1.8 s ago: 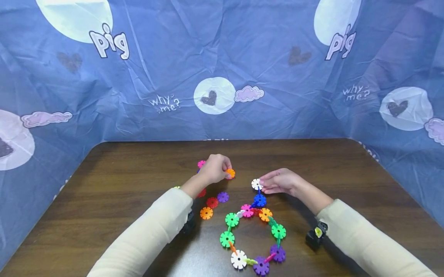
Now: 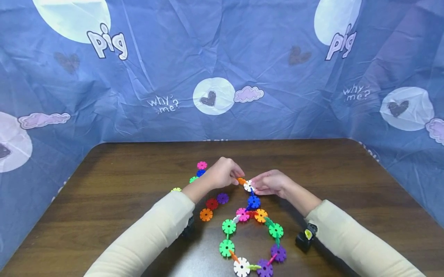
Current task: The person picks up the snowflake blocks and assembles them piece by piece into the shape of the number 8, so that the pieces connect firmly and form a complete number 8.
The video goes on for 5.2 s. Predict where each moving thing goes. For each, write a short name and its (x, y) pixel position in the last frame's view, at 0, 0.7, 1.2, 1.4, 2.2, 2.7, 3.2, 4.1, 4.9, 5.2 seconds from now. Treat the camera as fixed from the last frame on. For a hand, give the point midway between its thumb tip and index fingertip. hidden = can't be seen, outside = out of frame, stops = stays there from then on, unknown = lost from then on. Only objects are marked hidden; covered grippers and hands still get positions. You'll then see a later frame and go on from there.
pink snowflake block: hidden (228, 176) (233, 179) (234, 179) (237, 179) (236, 178) (238, 176) (239, 176) (241, 177) (243, 177)
left hand: (237, 176) (226, 174) (230, 175) (231, 176) (235, 175) (236, 173) (232, 174) (235, 178) (237, 181) (237, 208)
right hand: (248, 181) (247, 182) (247, 181) (247, 181) (248, 182) (248, 180) (248, 179) (249, 178) (238, 173) (239, 173)

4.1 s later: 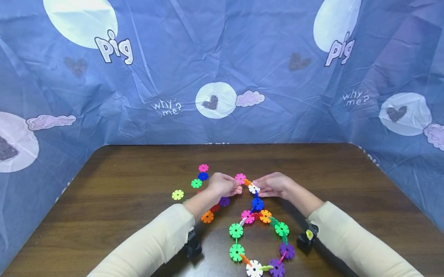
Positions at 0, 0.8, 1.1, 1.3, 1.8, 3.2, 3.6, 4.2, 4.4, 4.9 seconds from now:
multicolored snowflake block assembly: (257, 215) (258, 217) (259, 218) (259, 217) (241, 225) (226, 236) stops
orange snowflake block: (247, 182) (250, 184) (251, 184) (252, 184) (252, 193) (248, 207) stops
pink snowflake block: (240, 178) (242, 180) (244, 179) (245, 180) (248, 187) (244, 199) stops
orange snowflake block: (207, 217) (207, 217) (207, 217) hidden hidden (221, 197) (236, 193) (239, 193) stops
left hand: (236, 180) (238, 183) (238, 210) (234, 224) (212, 215) (219, 192) (232, 188) (236, 189) stops
right hand: (249, 181) (239, 176) (240, 176) (241, 176) (245, 183) (243, 195) stops

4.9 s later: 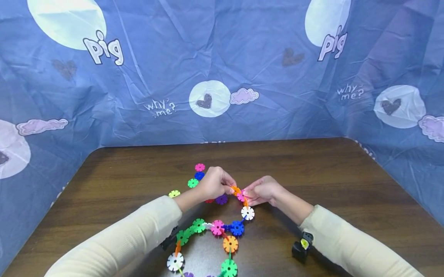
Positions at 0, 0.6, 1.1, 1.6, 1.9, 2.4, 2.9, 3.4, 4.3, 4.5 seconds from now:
purple snowflake block: (221, 199) (221, 199) (222, 198) (221, 196) (221, 190) (224, 188) (226, 187) (228, 184) (233, 185) (232, 186)
left hand: (232, 187) (232, 187) (222, 194) (220, 194) (221, 186) (224, 183) (226, 183) stops
right hand: (240, 190) (237, 190) (239, 189) (240, 190) (240, 190) (239, 190) (240, 190) (241, 190) (235, 180) (232, 180)

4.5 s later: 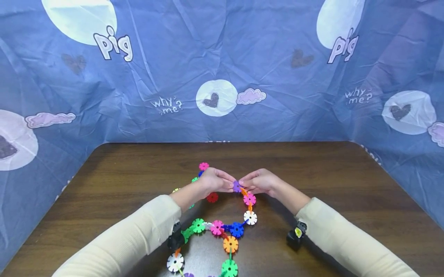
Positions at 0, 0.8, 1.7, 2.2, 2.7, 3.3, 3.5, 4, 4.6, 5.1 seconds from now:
red snowflake block: (212, 197) (213, 196) (225, 185) (228, 185) (231, 184) (231, 187) stops
teal green snowflake block: (191, 205) (191, 205) (191, 205) (191, 205) (191, 205) (191, 205) (191, 205) (189, 203) (214, 192) (220, 189)
left hand: (232, 181) (212, 194) (222, 183) (226, 185) (229, 184) (224, 182) (205, 190) (190, 200) (210, 187) (218, 185)

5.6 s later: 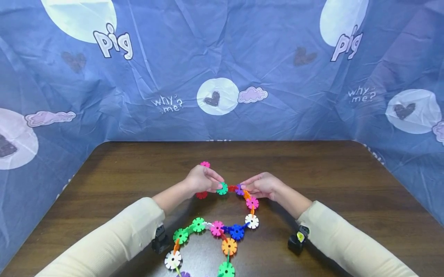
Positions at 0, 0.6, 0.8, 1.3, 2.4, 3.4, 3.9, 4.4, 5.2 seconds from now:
teal green snowflake block: (223, 189) (224, 187) (224, 187) (226, 187) (227, 184) (228, 184) stops
red snowflake block: (201, 195) (201, 195) (201, 195) (201, 195) (201, 195) (201, 195) (202, 193) (217, 186) (223, 183)
left hand: (221, 183) (223, 181) (224, 181) (226, 182) (222, 180) (203, 181) (202, 190) (215, 183) (221, 184)
right hand: (238, 184) (239, 182) (239, 182) (239, 183) (238, 179) (227, 179) stops

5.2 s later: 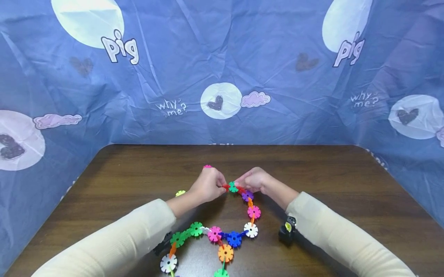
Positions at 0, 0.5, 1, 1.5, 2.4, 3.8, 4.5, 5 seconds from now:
yellow snowflake block: (180, 193) (180, 193) (181, 194) (182, 194) (180, 190) (217, 190) (220, 191) (220, 188)
left hand: (223, 187) (221, 187) (220, 188) (183, 192) (182, 191) (216, 188) (220, 189) (222, 187)

